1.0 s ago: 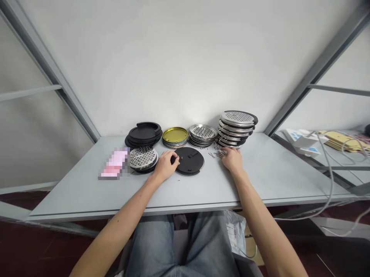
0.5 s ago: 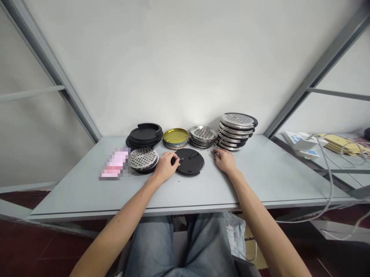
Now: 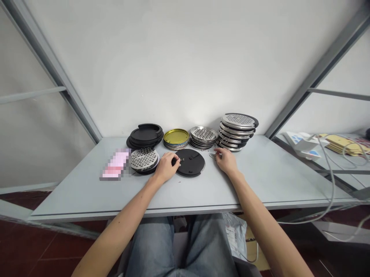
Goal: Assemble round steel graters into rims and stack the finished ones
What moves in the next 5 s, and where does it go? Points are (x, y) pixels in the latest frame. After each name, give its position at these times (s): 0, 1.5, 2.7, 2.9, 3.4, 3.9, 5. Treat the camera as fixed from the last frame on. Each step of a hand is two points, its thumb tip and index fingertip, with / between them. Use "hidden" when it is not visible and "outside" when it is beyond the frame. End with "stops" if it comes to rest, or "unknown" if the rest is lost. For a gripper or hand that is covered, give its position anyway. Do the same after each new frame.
small metal snap clip: (182, 160) (187, 146) (187, 146) (187, 146) (186, 146) hidden (185, 151)
small metal split ring: (214, 152) (190, 146) (189, 147) (189, 148) (188, 147) hidden (186, 151)
left hand: (178, 160)/(179, 161) (187, 146)/(186, 145) (186, 149)/(188, 146) (186, 148)/(187, 145) (186, 145)/(185, 145) (187, 148)/(191, 156) (187, 153)/(181, 156)
right hand: (218, 154)/(214, 151) (190, 145)/(188, 145) (189, 145)/(188, 145) (189, 146)/(187, 146) (189, 146)/(187, 144) (189, 148)/(186, 146) (187, 150)/(185, 151)

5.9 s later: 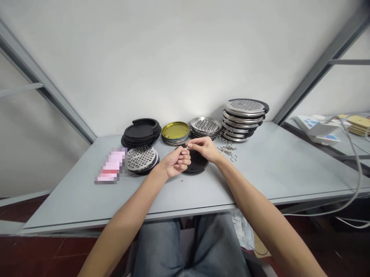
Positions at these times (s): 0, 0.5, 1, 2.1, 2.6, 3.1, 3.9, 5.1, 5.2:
small metal snap clip: (187, 147) (187, 146) (186, 148) (186, 143) (185, 140) (184, 146) stops
left hand: (189, 150)/(183, 153) (189, 148)/(182, 152) (188, 151)/(181, 154) (187, 146)/(188, 141) (186, 143)/(184, 141) (185, 146)/(187, 151) (187, 149)/(180, 154) (185, 150)/(184, 154) (185, 149)/(185, 152)
right hand: (188, 145)/(186, 146) (189, 144)/(186, 144) (188, 146)/(186, 146) (190, 140)/(188, 138) (189, 141)/(186, 139) (187, 143)/(184, 142) (187, 145)/(186, 150) stops

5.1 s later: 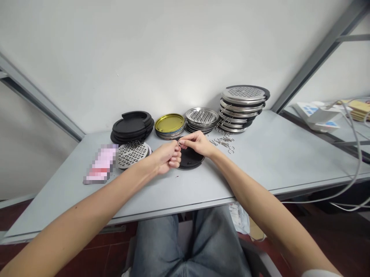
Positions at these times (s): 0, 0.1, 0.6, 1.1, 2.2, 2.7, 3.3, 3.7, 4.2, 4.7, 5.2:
small metal snap clip: (178, 142) (179, 142) (179, 143) (179, 141) (173, 135) (177, 138) (178, 138) (178, 139) (178, 142) (179, 139) (178, 139)
small metal split ring: (180, 143) (181, 143) (180, 144) (180, 142) (181, 135) (180, 140) stops
left hand: (179, 145)/(178, 148) (179, 143)/(179, 147) (180, 148)/(177, 149) (182, 147)/(177, 147) (175, 140)/(173, 146) (181, 139)/(180, 150) (182, 142)/(179, 150) (181, 142)/(178, 150) (178, 144)/(174, 156) (180, 144)/(177, 134) (177, 143)/(176, 142)
right hand: (181, 143)/(178, 146) (181, 142)/(178, 145) (181, 144)/(179, 147) (183, 140)/(179, 140) (182, 136)/(180, 135) (180, 141)/(176, 143) (182, 138)/(181, 142) (184, 139)/(183, 143) (182, 140)/(179, 138) stops

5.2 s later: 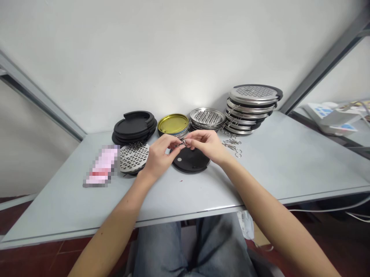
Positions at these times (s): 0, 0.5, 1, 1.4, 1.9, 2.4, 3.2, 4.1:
small metal snap clip: (183, 142) (183, 142) (182, 141) (183, 142) (182, 143) (182, 144) (182, 144) (183, 150)
left hand: (182, 146)/(181, 145) (180, 145)/(182, 143) (180, 146)/(182, 143) (180, 146)/(183, 145) (180, 146)/(183, 146) (181, 146)/(183, 147) (181, 147)/(183, 147) (184, 147)/(186, 158)

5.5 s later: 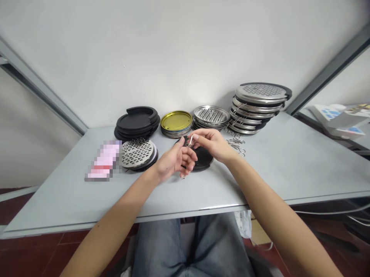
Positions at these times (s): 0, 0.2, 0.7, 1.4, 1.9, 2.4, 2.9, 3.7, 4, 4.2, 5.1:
small metal snap clip: (191, 141) (199, 140) (192, 146) (186, 140) (187, 143) (187, 142) (184, 141) (187, 147) stops
small metal split ring: (192, 138) (196, 135) (197, 152) (215, 190) (213, 187) (204, 146) (187, 143) (189, 148) stops
left hand: (187, 137)/(193, 157) (181, 136)/(182, 140) (186, 146)/(193, 142) (179, 142)/(183, 141) (182, 146)/(184, 144) (182, 143)/(184, 141) (182, 142)/(184, 142) (186, 147)/(189, 147) (185, 145)/(188, 144) (185, 147)/(186, 149) (183, 149)/(183, 153)
right hand: (193, 136)/(188, 137) (196, 133)/(190, 133) (188, 144)/(181, 139) (198, 139)/(196, 144) (215, 193)/(215, 189) (204, 146)/(203, 145) (188, 140)/(187, 139) (192, 150)/(190, 156) (190, 147)/(188, 153) stops

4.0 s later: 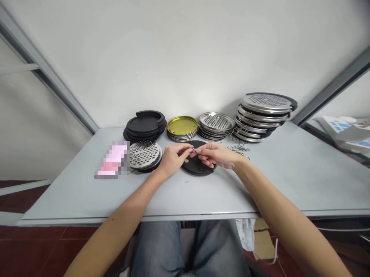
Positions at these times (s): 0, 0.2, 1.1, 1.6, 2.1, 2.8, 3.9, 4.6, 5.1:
left hand: (191, 150)/(194, 148) (191, 151)/(192, 153) (189, 153)/(189, 157) (192, 155)/(191, 161) (191, 155)/(192, 161) (190, 156)/(190, 161) (188, 152)/(188, 157) (189, 151)/(189, 158) (190, 155)/(191, 163)

